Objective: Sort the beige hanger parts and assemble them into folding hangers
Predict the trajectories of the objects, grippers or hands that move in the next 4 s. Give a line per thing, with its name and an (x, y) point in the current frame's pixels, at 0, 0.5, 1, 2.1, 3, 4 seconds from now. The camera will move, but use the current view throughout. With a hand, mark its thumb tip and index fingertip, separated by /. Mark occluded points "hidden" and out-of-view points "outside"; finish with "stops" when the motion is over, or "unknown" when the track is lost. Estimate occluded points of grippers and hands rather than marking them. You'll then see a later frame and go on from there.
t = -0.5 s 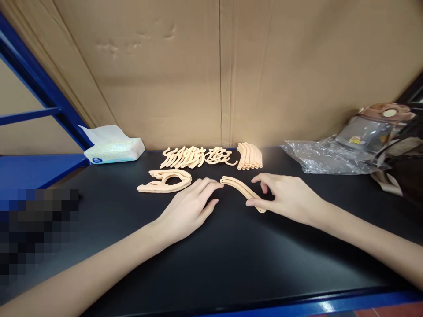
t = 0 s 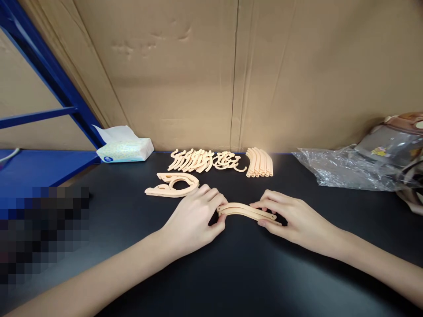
flat S-shaped beige hanger joint: hidden hidden (176, 159) hidden (250, 209) (242, 213)
flat S-shaped beige hanger joint: hidden hidden (181, 160) hidden (253, 200) (241, 206)
left hand: (227, 213)/(226, 211) (195, 160)/(187, 163) (178, 160)/(165, 162) unknown
right hand: (261, 220)/(251, 211) (257, 219)/(248, 211) (257, 219)/(249, 212) (258, 222)/(249, 213) (263, 210)/(257, 200) (260, 215)/(250, 201)

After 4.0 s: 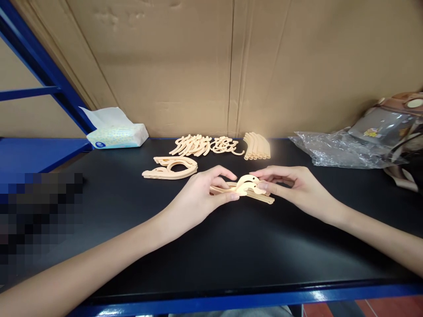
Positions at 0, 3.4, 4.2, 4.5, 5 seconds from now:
flat S-shaped beige hanger joint: (241, 188) (239, 221) stops
flat S-shaped beige hanger joint: (239, 182) (239, 213) stops
beige hanger hook: hidden hidden (221, 145) (233, 160) (235, 188)
right hand: (258, 187)/(248, 177) (259, 179)/(254, 181) (266, 179)/(257, 182) stops

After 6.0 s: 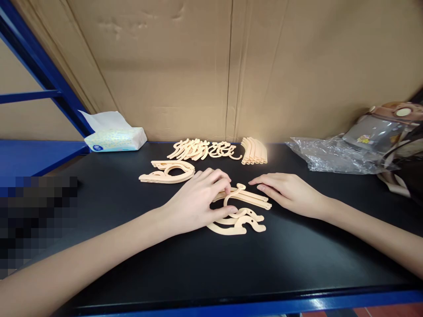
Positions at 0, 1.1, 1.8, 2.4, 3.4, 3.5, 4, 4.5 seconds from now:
long curved beige hanger arm: (243, 199) (243, 199) (243, 199) (243, 199) (261, 200) (263, 202) (261, 200) (257, 197)
long curved beige hanger arm: (245, 194) (245, 194) (245, 194) (245, 194) (245, 194) (246, 179) (251, 178) (251, 180)
beige hanger hook: (227, 199) (234, 196) (242, 186) (242, 183) (259, 190) (266, 192) (272, 192) (270, 192)
left hand: (237, 209)/(226, 199) (238, 206)/(250, 197) (226, 192)/(229, 181) (227, 191)/(229, 183) (215, 178)/(223, 168) (215, 176)/(223, 165) (219, 177)/(227, 166) (217, 181)/(223, 164)
right hand: (261, 187)/(249, 185) (254, 188)/(245, 187) (262, 181)/(255, 178) (263, 181)/(253, 178) (265, 183)/(261, 186) stops

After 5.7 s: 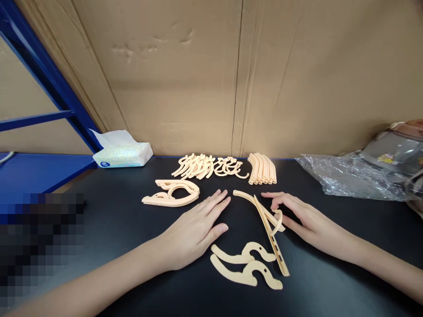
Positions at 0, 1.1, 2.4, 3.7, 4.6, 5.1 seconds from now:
long curved beige hanger arm: (270, 235) (270, 235) (270, 235) (270, 235) (267, 248) (211, 243)
beige hanger hook: (280, 219) (254, 214) (254, 214) (279, 198) (289, 198) (267, 198)
left hand: (225, 227)/(233, 200) (224, 230)/(232, 204) (218, 243)/(227, 213) (241, 249)/(247, 238) (245, 231)/(244, 222) (232, 223)/(224, 217)
right hand: (279, 214)/(275, 214) (277, 219)/(262, 208) (275, 220)/(259, 209) (276, 213)/(267, 211) (279, 230)/(276, 232) (267, 230)/(271, 230)

